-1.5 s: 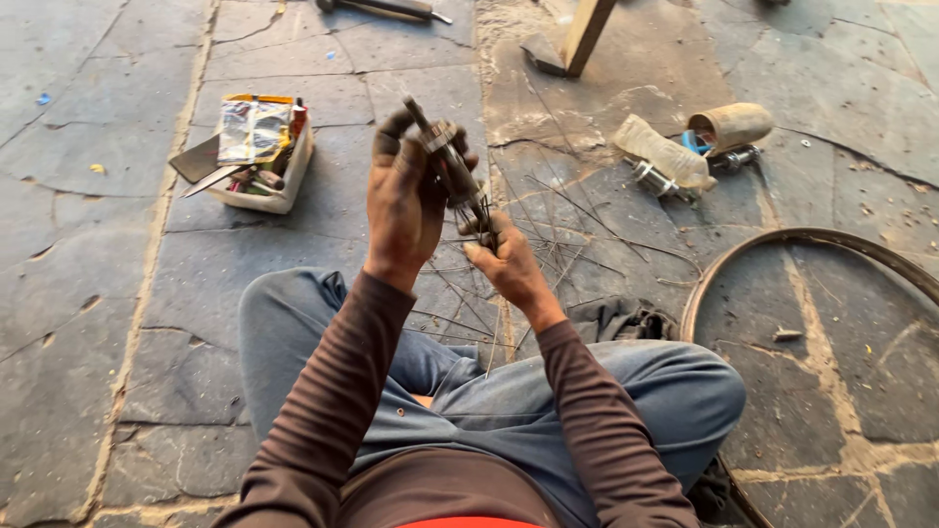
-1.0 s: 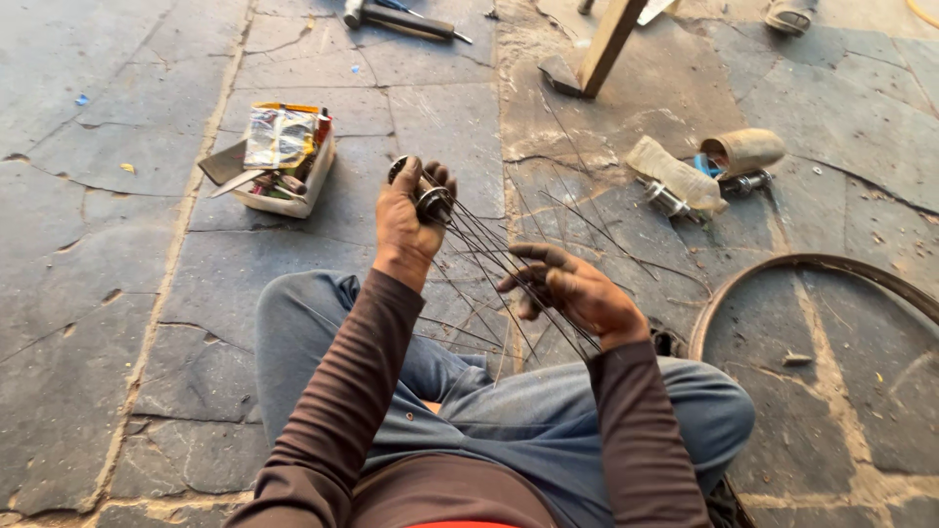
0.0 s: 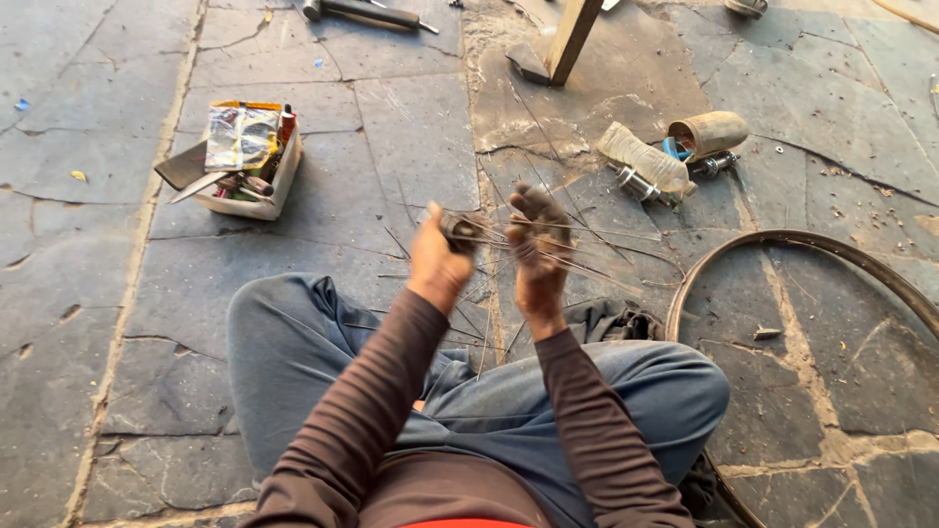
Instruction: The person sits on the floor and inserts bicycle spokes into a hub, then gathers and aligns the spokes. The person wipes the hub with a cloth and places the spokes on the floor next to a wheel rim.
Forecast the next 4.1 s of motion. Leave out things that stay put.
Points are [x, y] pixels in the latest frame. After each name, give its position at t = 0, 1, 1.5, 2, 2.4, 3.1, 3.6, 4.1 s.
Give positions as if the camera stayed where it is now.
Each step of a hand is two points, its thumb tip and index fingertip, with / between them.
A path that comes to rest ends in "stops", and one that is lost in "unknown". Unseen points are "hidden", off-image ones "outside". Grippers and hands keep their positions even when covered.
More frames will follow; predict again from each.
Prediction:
metal bicycle hub: [461, 232] [531, 216] [551, 200] [543, 177] [537, 166] [546, 113] [514, 103] [547, 191]
bunch of thin dark spokes: [550, 249] [649, 126] [650, 138] [606, 246] stops
left hand: [430, 202]/[451, 208] [554, 228]/[527, 201] [570, 217]/[557, 180] [562, 197]/[547, 158] [552, 176]/[542, 140] [554, 108]/[545, 72] [533, 119]/[519, 78] [557, 198]/[558, 164]
right hand: [517, 233]/[537, 195] [563, 157]/[583, 104] [590, 185]/[592, 111] [643, 185]/[582, 133] [588, 177]/[557, 173] [539, 214]/[542, 210] [581, 191]/[588, 171] [559, 199]/[552, 188]

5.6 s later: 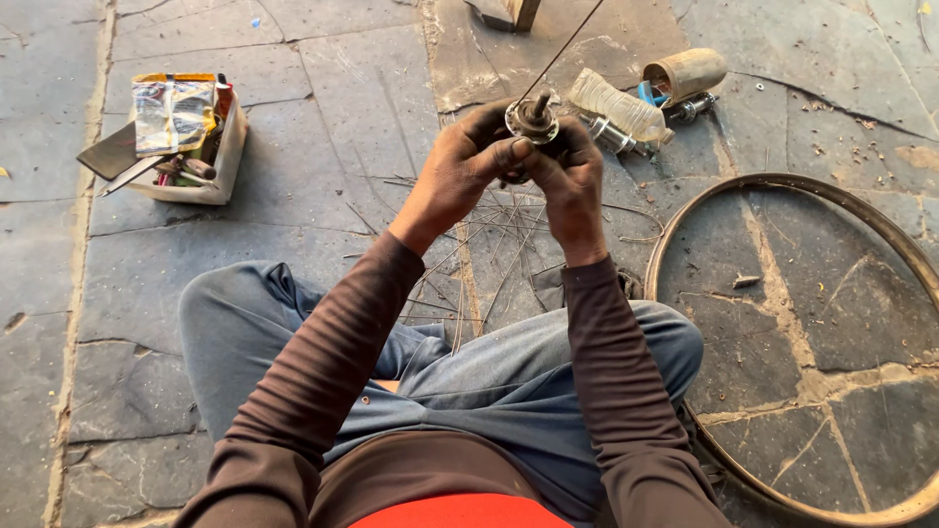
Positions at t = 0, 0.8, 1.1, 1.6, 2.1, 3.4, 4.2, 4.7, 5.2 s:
metal bicycle hub: [530, 129] [562, 123] [566, 131] [593, 140] [596, 133] [345, 158] [356, 190] [343, 188] [309, 173]
dark grey cloth: [624, 285] [624, 285] [624, 285] [624, 285] [624, 285] [624, 285] [916, 375] [610, 384] [610, 384]
left hand: [525, 147]/[525, 105] [505, 162]/[498, 155] [531, 177]/[521, 141] [485, 198]/[478, 199] [484, 213]/[467, 170] [363, 171]/[371, 161] [351, 179]/[364, 179] [363, 195]/[367, 179] [331, 177]/[340, 161]
right hand: [526, 150]/[525, 127] [556, 134]/[566, 112] [564, 138]/[579, 118] [615, 131]/[613, 109] [618, 128]/[615, 104] [618, 331]/[624, 329] outside [662, 303]/[672, 294] [366, 336]/[372, 294]

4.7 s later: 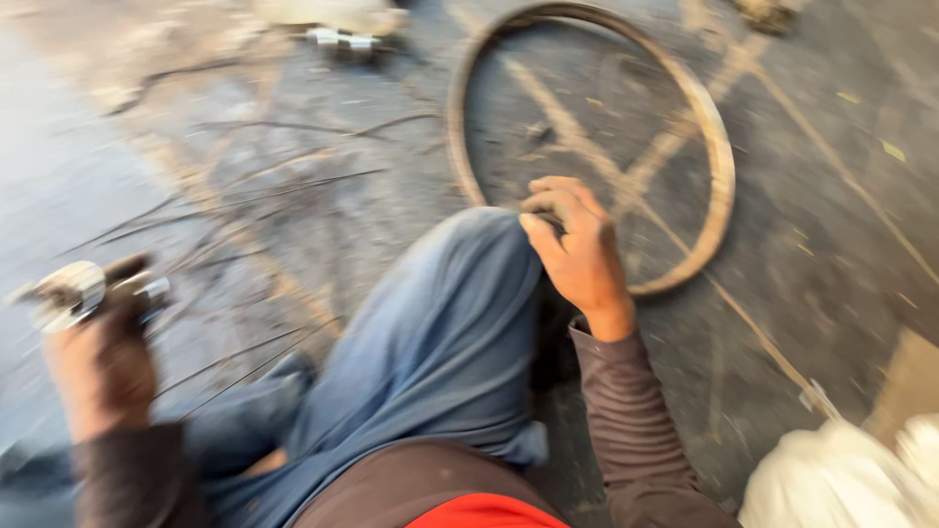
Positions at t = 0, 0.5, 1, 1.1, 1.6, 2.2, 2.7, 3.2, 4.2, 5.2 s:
metal bicycle hub: [88, 298] [10, 320] outside outside outside outside [15, 262] outside outside outside
bunch of thin dark spokes: [242, 205] [242, 205] [213, 223] [208, 220] [237, 186] [268, 187] [265, 186] [265, 186] [265, 186] [267, 195]
left hand: [127, 288]/[116, 265] [52, 306]/[49, 274] outside outside outside [22, 262]/[18, 269] [61, 251]/[51, 259] [32, 271]/[7, 264] outside outside
right hand: [532, 219]/[535, 205] [263, 432]/[235, 385] [233, 252]/[228, 237] [195, 287]/[163, 249] [173, 232]/[177, 228] [263, 135]/[295, 111] [301, 106]/[342, 90] [239, 134]/[246, 126] [143, 57]/[140, 37] [243, 182]/[247, 149]

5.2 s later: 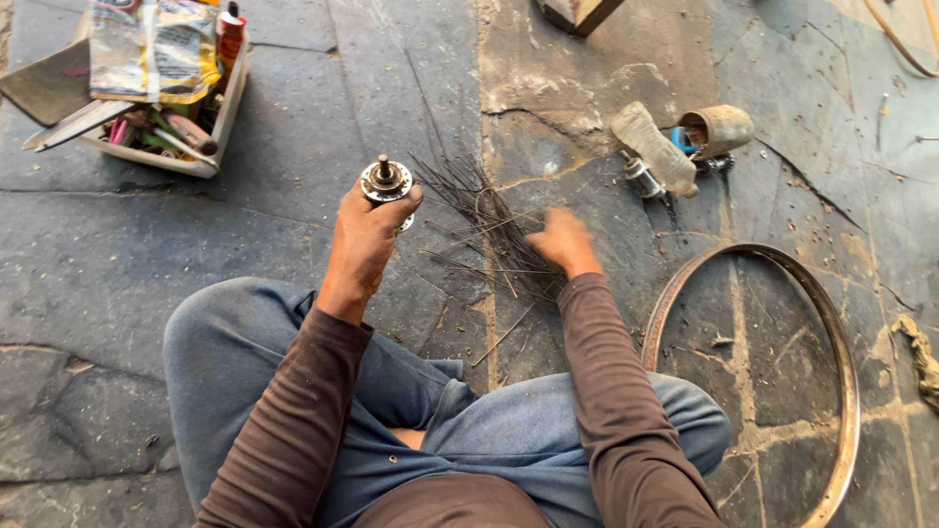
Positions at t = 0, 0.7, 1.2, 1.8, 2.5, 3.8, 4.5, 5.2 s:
metal bicycle hub: [387, 185] [395, 186] [398, 185] [393, 191] [395, 198] [413, 232] [469, 281] [469, 281]
bunch of thin dark spokes: [499, 232] [481, 214] [484, 220] [492, 231] [501, 225] [561, 210] [532, 228] [512, 194]
left hand: [419, 192]/[407, 177] [425, 195]/[416, 189] [427, 194]/[419, 189] [427, 197]/[419, 191] [426, 201]/[417, 195] [418, 226]/[411, 216] [483, 250]/[462, 205] [610, 287]/[586, 259]
right hand: [535, 238]/[550, 217] [493, 228]/[485, 200] [473, 224]/[480, 194] [506, 300]/[507, 220] [516, 238]/[523, 223] [563, 252]/[561, 251] [579, 313]/[574, 309] [552, 288]/[546, 270]

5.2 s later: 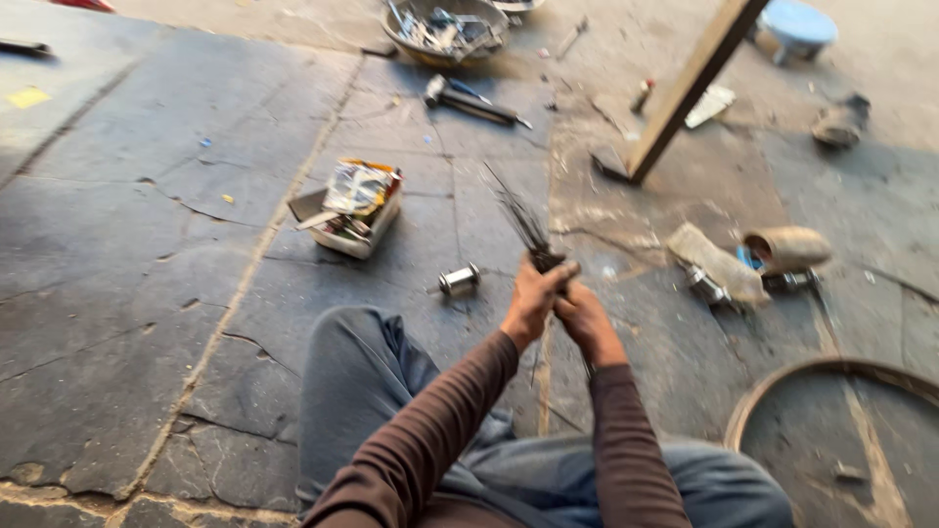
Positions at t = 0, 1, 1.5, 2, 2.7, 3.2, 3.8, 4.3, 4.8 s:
bunch of thin dark spokes: [541, 254] [502, 227] [495, 245] [444, 249] [489, 251] [499, 253] [452, 234] [417, 249] [382, 241]
left hand: [568, 262]/[558, 253] [528, 233]/[538, 230] [516, 250]/[526, 248] [457, 231]/[466, 232] [513, 253]/[513, 258] [520, 255]/[521, 260] [472, 233]/[475, 240] [435, 242]/[442, 250] [371, 214]/[390, 220]
right hand: [547, 293]/[546, 284] [568, 319]/[572, 309] [532, 345]/[533, 339] [609, 317]/[609, 316] [504, 342]/[509, 345] [440, 365]/[443, 360] [441, 365]/[440, 362] [530, 312]/[530, 308] [484, 333]/[483, 329]

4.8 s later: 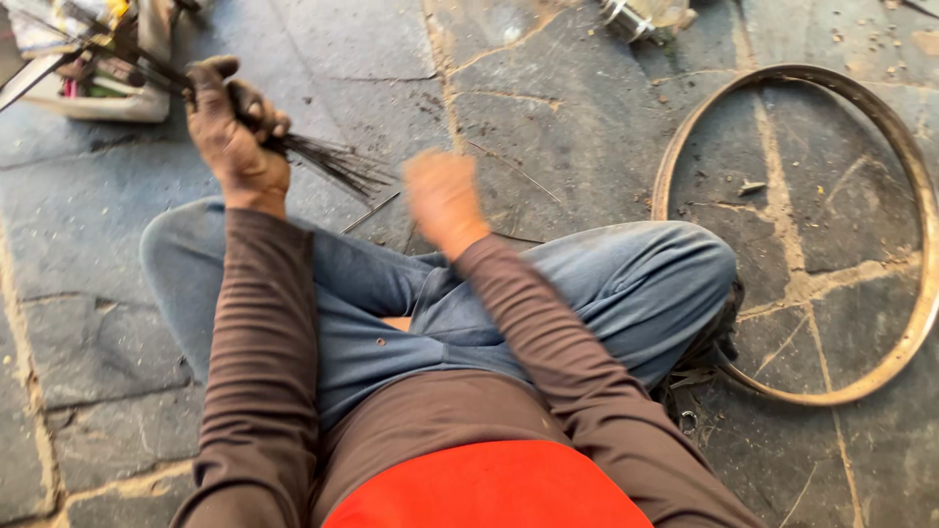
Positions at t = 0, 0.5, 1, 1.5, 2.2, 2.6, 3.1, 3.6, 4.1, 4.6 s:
bunch of thin dark spokes: [235, 110] [207, 123] [311, 119] [344, 109] [369, 114] [412, 117] [433, 131] [439, 133] [444, 129] [420, 119]
left hand: [191, 71]/[228, 69] [180, 81]/[201, 79] [338, 120]/[337, 121] [375, 123]/[368, 131] [398, 136]/[400, 135] [439, 166]/[426, 151] [441, 162]/[435, 165] [439, 165]/[430, 162] [445, 166]/[436, 168] [433, 159]/[422, 161]
right hand: [425, 185]/[422, 179] [385, 222]/[388, 217] [388, 180]/[388, 160] [482, 222]/[494, 209] [534, 99]/[535, 106] [478, 105]/[482, 108] outside outside outside outside

